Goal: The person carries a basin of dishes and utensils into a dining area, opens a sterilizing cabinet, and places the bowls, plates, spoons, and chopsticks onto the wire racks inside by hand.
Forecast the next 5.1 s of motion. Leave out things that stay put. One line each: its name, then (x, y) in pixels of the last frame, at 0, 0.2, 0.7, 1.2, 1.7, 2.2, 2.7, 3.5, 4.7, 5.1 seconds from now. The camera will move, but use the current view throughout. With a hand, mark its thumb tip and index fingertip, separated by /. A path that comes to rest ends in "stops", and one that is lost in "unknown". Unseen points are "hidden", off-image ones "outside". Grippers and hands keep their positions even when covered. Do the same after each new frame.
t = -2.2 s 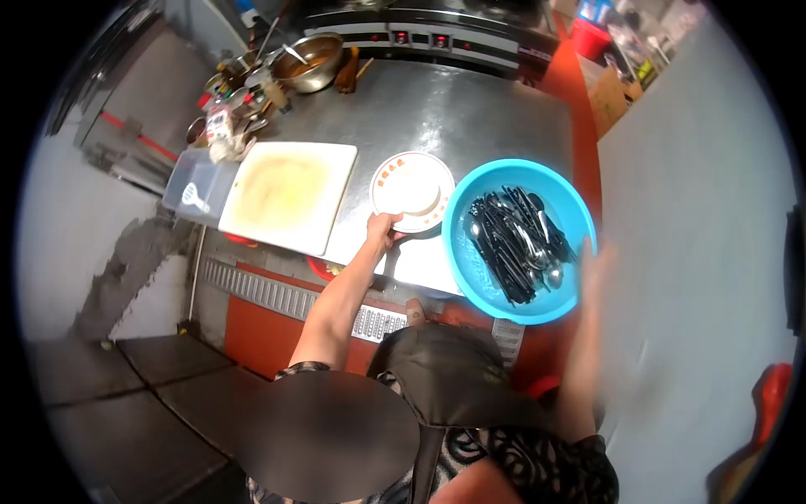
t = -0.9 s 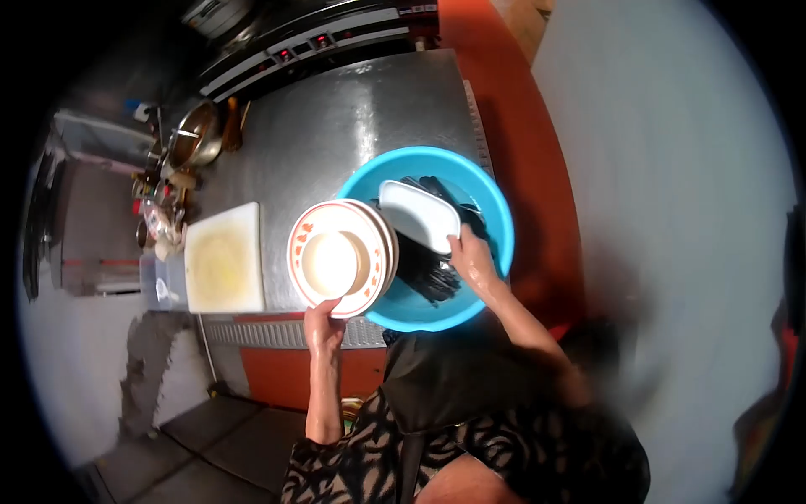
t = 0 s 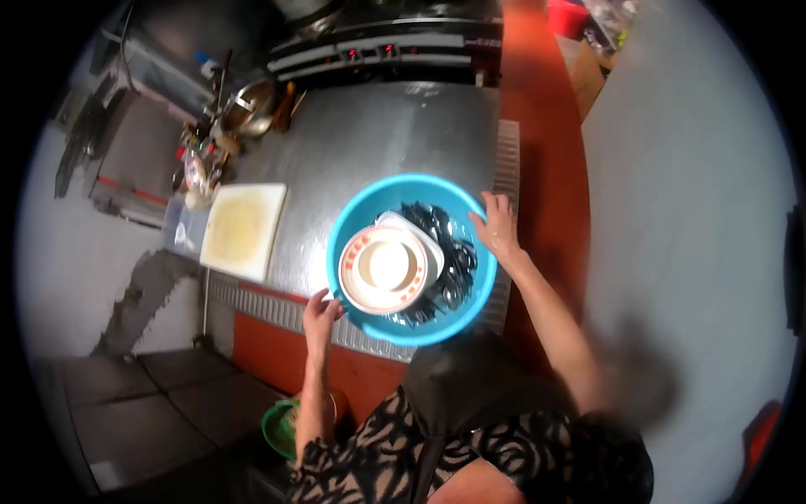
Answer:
blue plastic basin: (412, 260) (412, 261) (416, 257) (461, 167) (502, 54) (524, 18) outside outside outside outside
stack of large red-patterned white bowls: (384, 270) (382, 272) (384, 268) (443, 185) (491, 55) (514, 13) outside outside outside outside
small white bowl: (388, 265) (387, 266) (388, 267) (445, 181) (489, 52) (511, 11) outside outside outside outside
white rectangular plate: (416, 242) (417, 249) (424, 250) (476, 168) (509, 48) (530, 14) outside outside outside outside
left hand: (336, 299)/(329, 290) (332, 288)/(329, 289) (345, 245)/(350, 246) (396, 159)/(390, 168) (451, 33)/(442, 37) (486, 3)/(476, 5) outside outside outside outside
right hand: (472, 215)/(484, 194) (456, 206)/(469, 193) (461, 223)/(462, 223) (513, 142)/(511, 144) (551, 55)/(550, 58) (563, 18)/(559, 19) outside outside outside outside

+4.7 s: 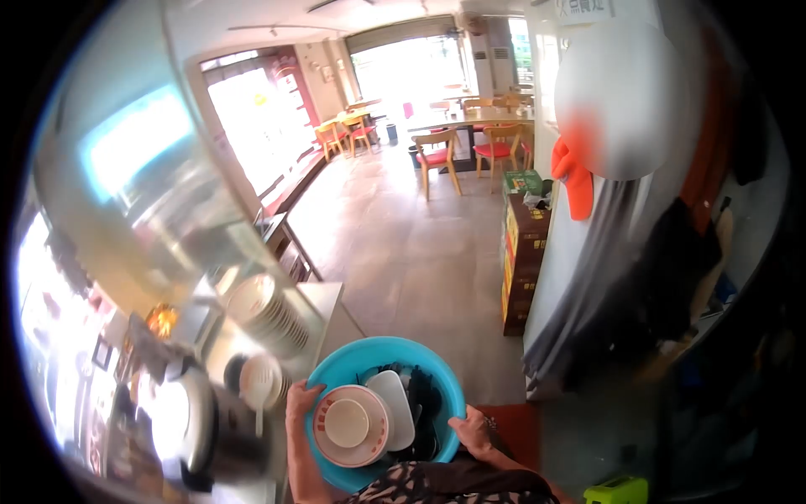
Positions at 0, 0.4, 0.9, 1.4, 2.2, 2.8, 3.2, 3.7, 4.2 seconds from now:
blue plastic basin: (384, 413) (385, 317) (388, 225) (417, 186) (496, 139) (563, 134) (603, 140) (645, 151) (694, 164)
stack of large red-patterned white bowls: (351, 426) (359, 337) (366, 240) (397, 192) (478, 140) (548, 135) (591, 140) (634, 150) (687, 165)
small white bowl: (346, 423) (354, 333) (362, 236) (395, 190) (477, 136) (546, 133) (590, 137) (633, 148) (686, 163)
white rectangular plate: (392, 408) (396, 308) (395, 216) (424, 180) (499, 136) (567, 128) (607, 135) (650, 149) (698, 161)
left hand: (321, 387)/(316, 385) (329, 312)/(324, 313) (348, 218)/(346, 221) (379, 184)/(373, 188) (475, 131)/(471, 131) (549, 123)/(547, 125) (595, 131)/(595, 132) (636, 141)/(633, 142) (694, 157)/(694, 159)
right hand: (453, 420)/(453, 417) (443, 311)/(446, 313) (430, 231)/(432, 234) (451, 181)/(452, 183) (514, 149)/(515, 152) (580, 150)/(580, 152) (614, 155)/(615, 158) (656, 165)/(657, 168) (699, 177)/(698, 179)

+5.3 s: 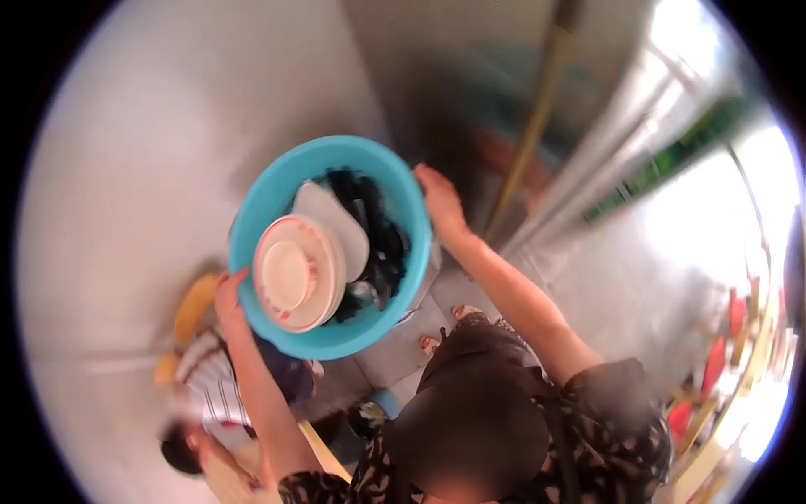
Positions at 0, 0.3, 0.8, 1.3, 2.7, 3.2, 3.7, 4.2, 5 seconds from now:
blue plastic basin: (330, 247) (321, 237) (306, 223) (304, 233) (331, 248) stops
small white bowl: (286, 275) (280, 260) (280, 260) (280, 260) (324, 286) (530, 219) hidden hidden hidden
white rectangular plate: (335, 229) (319, 216) stops
steel sterilizing cabinet door: (604, 157) (604, 157) (584, 176) (690, 249) (667, 239) stops
left hand: (242, 272)/(242, 267) (233, 263)/(232, 260) (235, 286)/(236, 281) (253, 300)/(255, 296) (348, 297)/(347, 266) (430, 241)/(426, 220) (402, 316)/(391, 305) (404, 313)/(392, 306) (276, 274)/(268, 264)
right hand: (416, 174)/(414, 181) (539, 256)/(540, 250) (550, 236)/(535, 230) (648, 350)/(645, 349) (397, 334)/(384, 288) (545, 230)/(546, 227) (520, 213)/(516, 207) (540, 214)/(535, 204) (389, 221)/(378, 211)

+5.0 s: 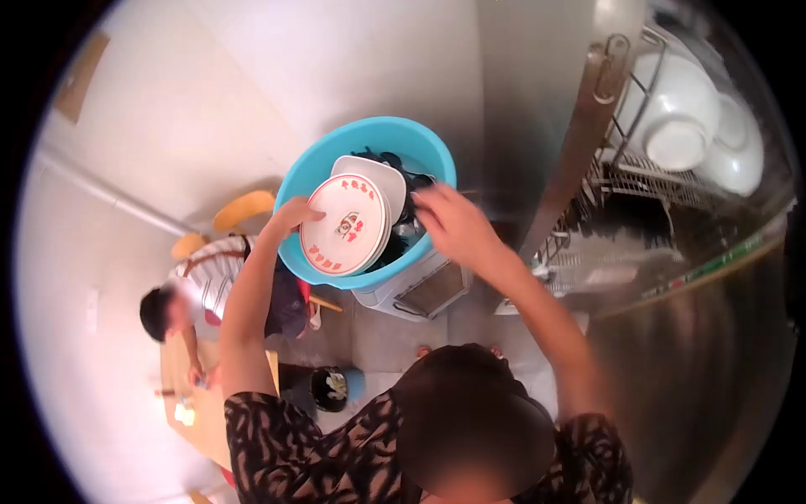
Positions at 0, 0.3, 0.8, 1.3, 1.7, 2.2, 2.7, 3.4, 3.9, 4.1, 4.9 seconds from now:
stack of large red-patterned white bowls: (345, 226) (345, 222) (349, 198) (309, 178) (297, 148) (428, 247) (505, 311) (607, 327) (676, 274) (703, 271) hidden
white rectangular plate: (375, 180) (356, 171) (462, 235) (533, 392) (590, 335) hidden hidden hidden hidden hidden hidden
left hand: (323, 215)/(322, 205) (328, 217)/(333, 208) (321, 206)/(335, 207) (344, 195)/(361, 191) (331, 196)/(347, 186) (474, 272)/(482, 269) (513, 305)/(522, 310) (597, 315)/(611, 329) (645, 278)/(663, 305) (693, 280)/(702, 309) unknown
right hand: (426, 216)/(422, 203) (382, 178)/(386, 174) (508, 314)/(512, 293) (536, 410)/(549, 401) (569, 348)/(576, 333) (581, 280)/(588, 269) (567, 313)/(563, 307) (644, 326)/(625, 305) (713, 322)/(699, 291) (722, 321)/(710, 291) unknown

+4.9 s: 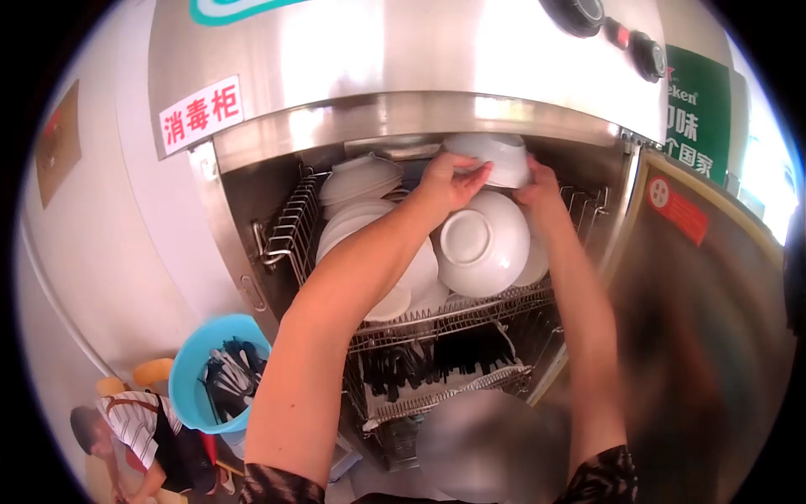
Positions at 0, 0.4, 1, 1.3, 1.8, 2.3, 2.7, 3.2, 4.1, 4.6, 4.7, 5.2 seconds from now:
stack of large red-patterned white bowls: (487, 160) (447, 163) (384, 199) hidden hidden hidden hidden hidden hidden hidden hidden hidden
left hand: (471, 161)/(472, 163) (452, 168)/(453, 166) (210, 351)/(215, 338) (204, 398)/(203, 390) (220, 400)/(219, 388) (233, 389)/(225, 405) (227, 388)/(227, 400) (223, 389)/(222, 396) (215, 384)/(212, 379) (211, 378)/(207, 366) (216, 377)/(213, 366) (218, 376)/(220, 372)
right hand: (528, 152)/(514, 148) (454, 149)/(453, 152) (476, 263)/(473, 268) (210, 405)/(217, 392) (144, 346)/(139, 326) (253, 387)/(265, 372) (266, 382)/(269, 369) (260, 382)/(272, 382) (238, 360)/(237, 353) (229, 356)/(225, 348) (232, 363)/(230, 355) (240, 354)/(237, 345)

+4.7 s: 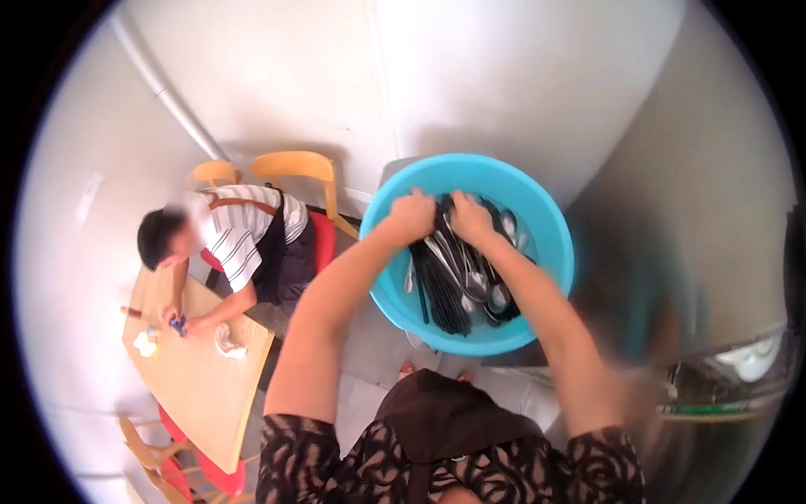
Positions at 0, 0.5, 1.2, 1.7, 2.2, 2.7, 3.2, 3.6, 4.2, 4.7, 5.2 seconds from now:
bunch of metal spoons: (458, 252) (474, 242) (467, 224) (454, 236) (447, 227) (461, 222) (433, 220) (437, 226) (459, 250) (455, 240) (462, 241)
left hand: (425, 223)/(425, 204) (424, 220)/(427, 213) (470, 168)/(468, 161) (459, 190)/(465, 196) (463, 197)/(463, 198) (475, 201)/(486, 196) (442, 177)/(444, 186) (443, 172)/(449, 186) (489, 192)/(499, 206) (475, 177)/(479, 202) (487, 200)/(483, 205)
right hand: (456, 211)/(456, 198) (465, 200)/(463, 186) (477, 165)/(462, 162) (446, 175)/(449, 180) (496, 278)/(496, 272) (490, 210)/(495, 190) (474, 305)/(479, 290) (480, 305)/(484, 285) (484, 225)/(477, 213) (496, 323)/(498, 304) (508, 303)/(512, 296)

